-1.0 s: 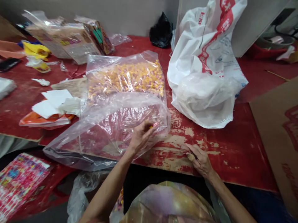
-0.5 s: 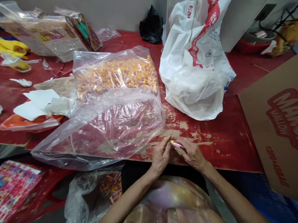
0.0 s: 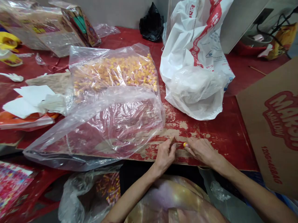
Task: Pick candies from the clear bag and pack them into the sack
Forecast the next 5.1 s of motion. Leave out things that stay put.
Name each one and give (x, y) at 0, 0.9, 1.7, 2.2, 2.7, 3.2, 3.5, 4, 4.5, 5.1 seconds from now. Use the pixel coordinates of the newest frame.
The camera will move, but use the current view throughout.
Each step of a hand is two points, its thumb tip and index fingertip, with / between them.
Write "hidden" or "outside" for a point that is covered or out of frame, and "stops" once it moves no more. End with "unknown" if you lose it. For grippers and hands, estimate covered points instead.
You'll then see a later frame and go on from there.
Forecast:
pink and yellow candy: (186, 145) (153, 154) hidden hidden hidden hidden hidden hidden hidden hidden
pink and yellow candy: hidden hidden hidden hidden hidden (173, 133) (169, 135) (175, 140) (180, 144) (176, 139)
clear plastic tube: hidden hidden hidden hidden hidden (183, 134) (179, 137) (184, 138) (184, 144) hidden
clear plastic tube: (172, 149) (157, 155) hidden hidden hidden hidden hidden hidden hidden hidden
left hand: (174, 145)/(176, 137) (148, 152)/(150, 150) (132, 110)/(133, 112) unknown
right hand: (185, 145)/(186, 145) (169, 149)/(163, 144) unknown

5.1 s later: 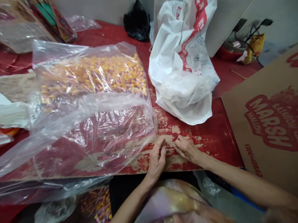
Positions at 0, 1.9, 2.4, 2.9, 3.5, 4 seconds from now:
pink and yellow candy: hidden hidden hidden (92, 128) (157, 142) (173, 146)
clear plastic tube: hidden hidden hidden hidden (165, 140) (176, 145)

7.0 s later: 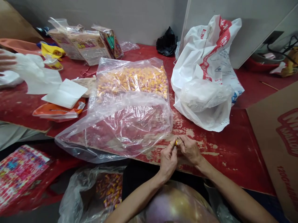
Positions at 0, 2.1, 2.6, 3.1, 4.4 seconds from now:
pink and yellow candy: hidden hidden hidden (154, 125) (181, 161)

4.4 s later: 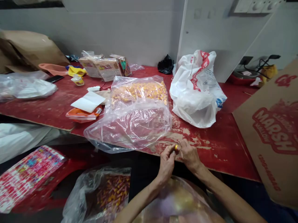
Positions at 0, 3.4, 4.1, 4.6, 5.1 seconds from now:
pink and yellow candy: hidden hidden (180, 123) (176, 134) (184, 137)
clear plastic tube: hidden hidden (188, 125) (178, 136) hidden
left hand: (176, 152)/(179, 145) (148, 110)/(149, 111) (177, 121)/(175, 120) (178, 133)/(178, 132) unknown
right hand: (179, 146)/(177, 145) (188, 115)/(191, 118) (185, 126)/(186, 125) (175, 136)/(175, 135) (183, 138)/(182, 138)

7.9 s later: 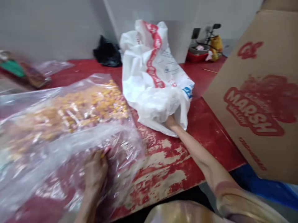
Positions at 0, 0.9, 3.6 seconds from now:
pink and yellow candy: (105, 152) (151, 166) hidden
left hand: (102, 154)/(105, 151) (151, 177)/(150, 158) (106, 139)/(105, 140)
right hand: (161, 118)/(160, 117) (152, 169)/(151, 166) (164, 157)/(160, 150)

